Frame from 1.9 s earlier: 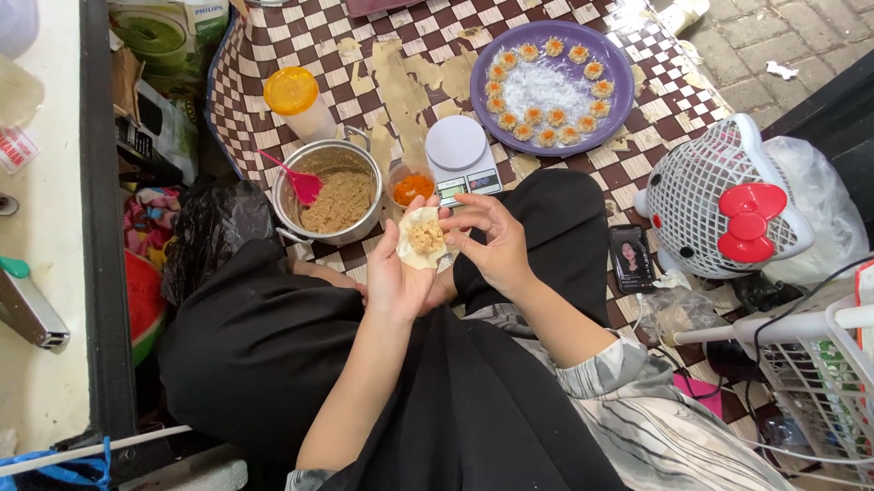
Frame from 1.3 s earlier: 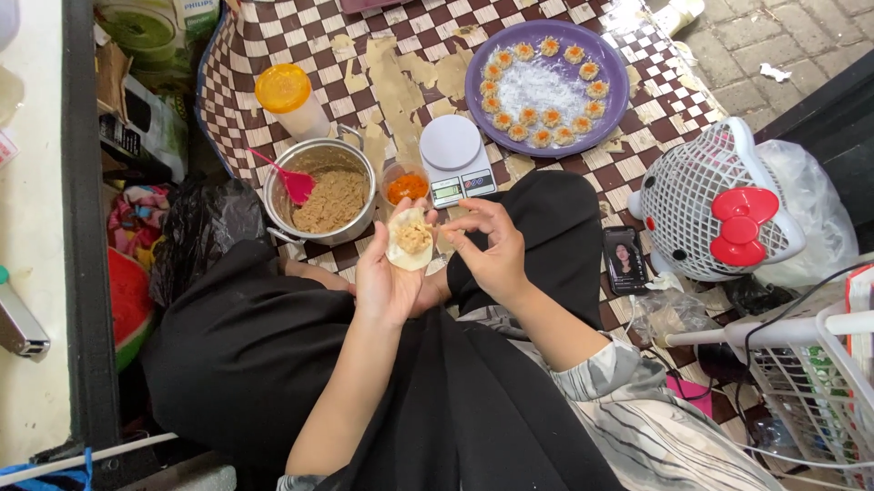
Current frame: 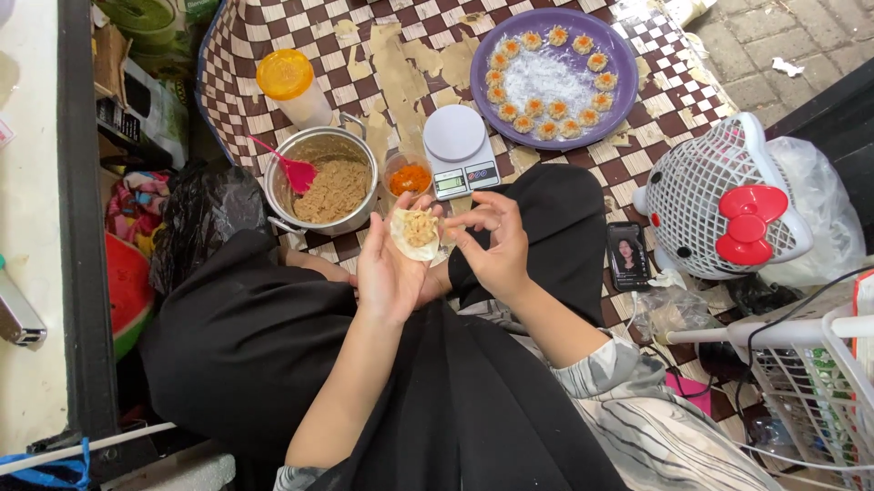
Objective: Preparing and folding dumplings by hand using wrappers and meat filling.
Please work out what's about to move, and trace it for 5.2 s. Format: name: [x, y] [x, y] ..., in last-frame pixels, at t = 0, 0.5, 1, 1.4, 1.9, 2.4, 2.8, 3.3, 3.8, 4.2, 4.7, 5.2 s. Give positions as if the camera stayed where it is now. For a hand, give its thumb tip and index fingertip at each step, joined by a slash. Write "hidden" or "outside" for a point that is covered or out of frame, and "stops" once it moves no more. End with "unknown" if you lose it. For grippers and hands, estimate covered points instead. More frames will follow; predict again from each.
pleated meat dumpling: [417, 232] [422, 233] [424, 231] [425, 230] [421, 226] [423, 223] [434, 226] [432, 224] [432, 221] [431, 220] [438, 219] [429, 220]
left hand: [371, 212]/[408, 192] [375, 215]/[417, 193] [377, 217]/[419, 197] [381, 220]/[423, 198] [373, 220]/[416, 195] [371, 222]/[413, 196] [375, 225]/[421, 200] [377, 226]/[418, 198] [383, 227]/[420, 199] [379, 229]/[416, 197] [384, 226]/[422, 200] [409, 230]/[414, 210]
right hand: [447, 229]/[474, 194] [445, 227]/[473, 193] [445, 227]/[474, 193] [439, 234]/[471, 203] [439, 236]/[474, 207] [439, 236]/[477, 206] [450, 225]/[488, 193] [445, 225]/[483, 197] [444, 224]/[478, 200] [442, 227]/[481, 202] [451, 221]/[491, 185] [444, 234]/[485, 202]

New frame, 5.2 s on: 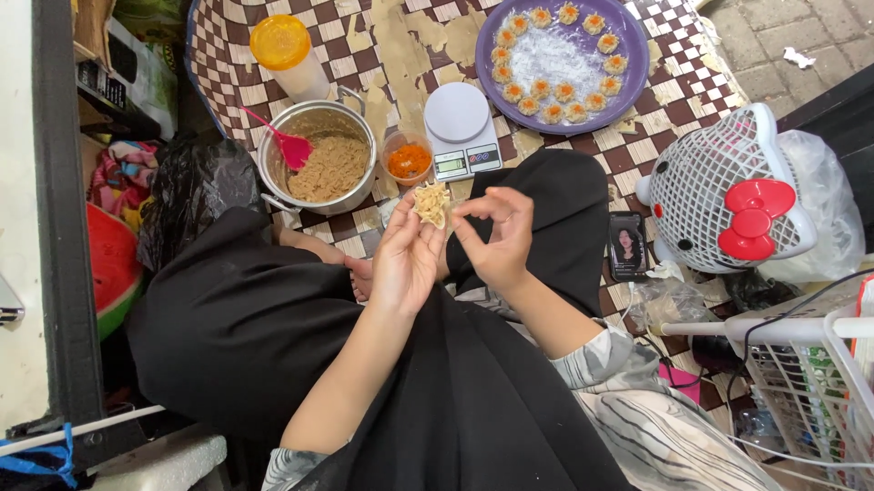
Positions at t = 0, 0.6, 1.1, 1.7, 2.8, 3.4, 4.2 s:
pleated meat dumpling: [432, 203] [437, 205] [428, 207] [399, 215] [185, 195] [183, 196] [198, 196]
metal fork: hidden hidden hidden hidden hidden [326, 132] [319, 154]
left hand: [410, 214]/[416, 193] [414, 214]/[420, 196] [403, 210]/[411, 190] [370, 206]/[388, 192] [161, 204]/[174, 170] [157, 202]/[175, 172] [175, 202]/[187, 170]
right hand: [447, 219]/[491, 188] [451, 212]/[498, 178] [443, 217]/[470, 194] [461, 200]/[497, 171] [340, 138]/[343, 140] [330, 112]/[331, 108] [326, 139]/[323, 133]

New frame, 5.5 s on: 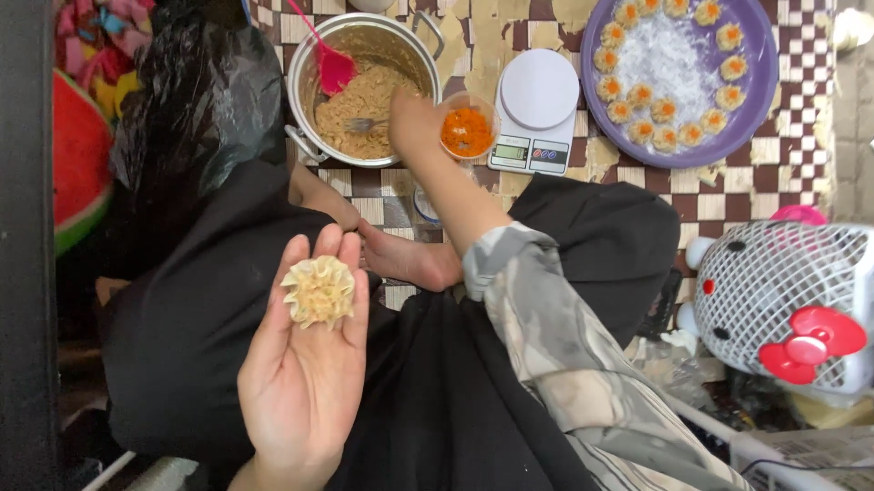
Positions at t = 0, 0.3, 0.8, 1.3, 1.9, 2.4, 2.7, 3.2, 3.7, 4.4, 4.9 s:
pleated meat dumpling: [318, 292] [318, 292] [319, 292] [370, 297] [473, 353] [458, 332] [438, 311] [448, 339] [447, 331] [447, 341] [451, 344]
metal fork: [386, 123] [399, 130] [432, 95] [495, 266] [556, 407] [559, 445] [551, 443] [533, 452] [542, 439] [530, 428] [543, 441]
left hand: [280, 295]/[305, 241] [282, 293]/[304, 242] [281, 295]/[306, 240] [326, 301]/[353, 242] [449, 334]/[477, 320] [442, 320]/[463, 293] [417, 308]/[435, 274] [422, 330]/[444, 290] [420, 316]/[450, 295] [425, 325]/[451, 300] [429, 330]/[451, 297]
right hand: [406, 112]/[405, 109] [414, 109]/[415, 113] [454, 76]/[446, 65] [515, 276]/[534, 261] [593, 424]/[609, 423] [599, 459]/[615, 462] [586, 458]/[604, 458] [569, 462]/[587, 465] [579, 458]/[600, 458] [562, 450]/[576, 442] [572, 460]/[592, 459]

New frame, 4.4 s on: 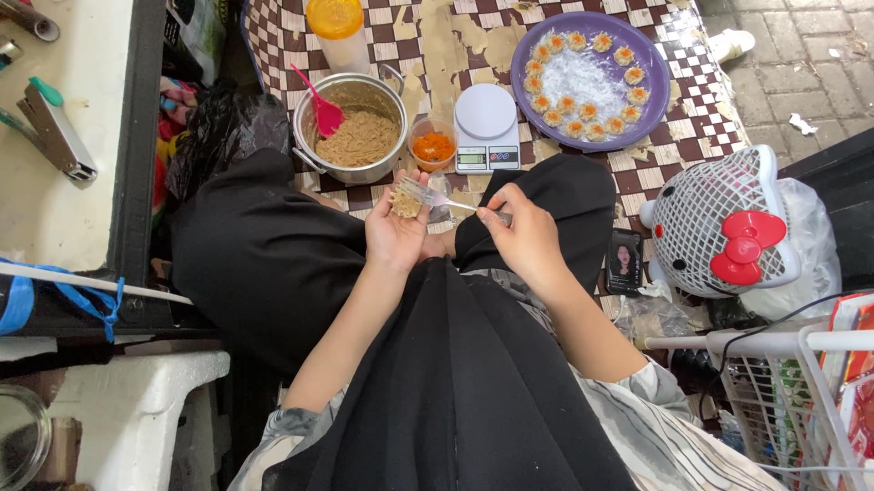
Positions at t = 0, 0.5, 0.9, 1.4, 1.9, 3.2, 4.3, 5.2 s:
right hand: [480, 216]/[491, 213] [482, 209]/[495, 206] [484, 212]/[494, 208] [488, 196]/[497, 199] [482, 200]/[491, 200] [470, 208]/[480, 214] [467, 208]/[476, 214] [474, 194]/[484, 200]

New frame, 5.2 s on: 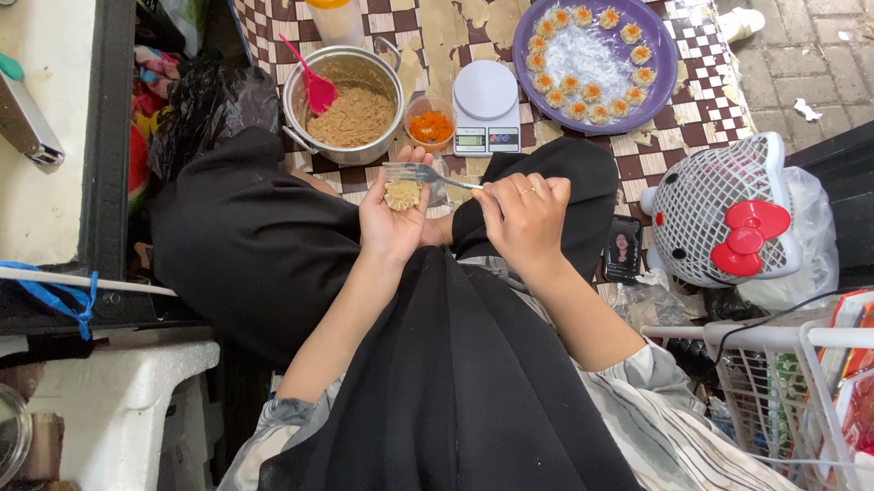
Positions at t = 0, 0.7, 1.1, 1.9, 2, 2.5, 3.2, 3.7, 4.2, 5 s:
metal fork: [448, 181] [456, 170] [447, 190] [459, 179] [465, 179] [451, 202] [466, 174] [450, 200] [460, 196] [443, 209]
left hand: [380, 166]/[405, 146] [377, 168]/[396, 164] [377, 165]/[396, 145] [386, 170]/[398, 158] [389, 175]/[395, 163] [365, 165]/[397, 140] [385, 170]/[405, 146] [375, 169]/[381, 151] [369, 167]/[384, 143] [365, 172]/[381, 135]
right hand: [476, 183]/[487, 189] [488, 182]/[502, 186] [476, 203]/[488, 200] [486, 192]/[501, 193] [492, 192]/[507, 192] [479, 212]/[492, 209] [496, 179]/[509, 182] [477, 211]/[493, 208] [486, 209]/[501, 207] [467, 220]/[479, 217]

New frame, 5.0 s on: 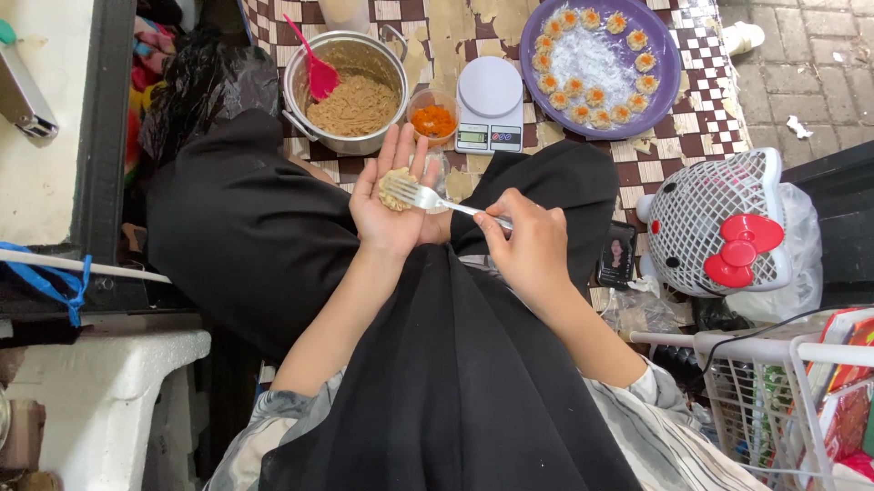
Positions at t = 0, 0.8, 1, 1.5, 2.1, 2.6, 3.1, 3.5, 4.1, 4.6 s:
metal fork: [452, 206] [467, 188] [455, 194] [458, 192] [456, 206] [454, 204] [459, 194] [468, 195] [472, 191] [460, 199]
left hand: [373, 164]/[391, 127] [376, 160]/[394, 131] [371, 159]/[392, 132] [360, 161]/[383, 136] [355, 158]/[382, 138] [355, 157]/[386, 130] [375, 157]/[400, 131] [378, 156]/[406, 140] [376, 154]/[399, 135] [359, 154]/[396, 133]
right hand: [476, 219]/[489, 217] [490, 203]/[504, 204] [478, 206]/[493, 208] [484, 206]/[497, 207] [484, 220]/[493, 219] [481, 217]/[493, 216] [484, 208]/[498, 210] [495, 207]/[507, 206] [497, 202]/[509, 202] [482, 211]/[497, 211]

